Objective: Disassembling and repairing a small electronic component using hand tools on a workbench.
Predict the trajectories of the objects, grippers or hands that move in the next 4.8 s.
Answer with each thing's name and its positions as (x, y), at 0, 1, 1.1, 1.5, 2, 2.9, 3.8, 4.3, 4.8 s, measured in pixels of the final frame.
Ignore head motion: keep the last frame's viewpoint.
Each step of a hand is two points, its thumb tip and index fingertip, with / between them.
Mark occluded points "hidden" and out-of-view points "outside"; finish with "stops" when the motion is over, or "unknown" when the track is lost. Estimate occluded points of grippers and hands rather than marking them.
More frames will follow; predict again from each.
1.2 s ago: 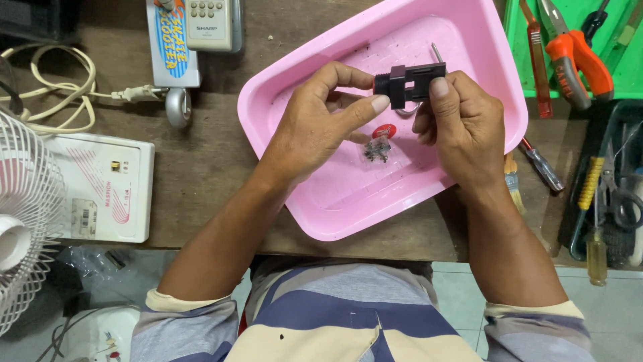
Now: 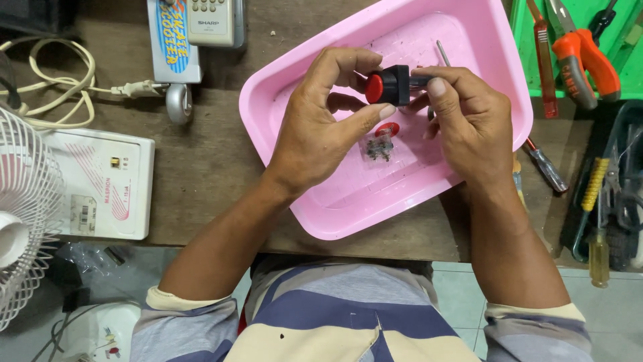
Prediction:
black push-button switch housing with red button: (398, 85) (397, 71) (397, 71) (395, 74) (398, 74) (394, 77) (391, 77) (356, 52) (358, 56)
small clear plastic switch contact block: (379, 147) (379, 147) (379, 147) (379, 147) (379, 147) (379, 147) (379, 147) (379, 147) (401, 140)
left hand: (390, 109)/(378, 66) (389, 99)/(375, 62) (389, 98)/(379, 62) (385, 96)/(371, 55) (378, 84)/(370, 54) (370, 78)/(365, 57) (374, 81)/(361, 62) (340, 57)/(315, 28) (348, 65)/(330, 19)
right hand: (435, 81)/(416, 72) (425, 92)/(427, 77) (423, 95)/(428, 77) (404, 108)/(450, 57) (399, 110)/(440, 69) (397, 111)/(425, 77) (398, 105)/(426, 75) (385, 176)/(381, 121) (406, 157)/(394, 120)

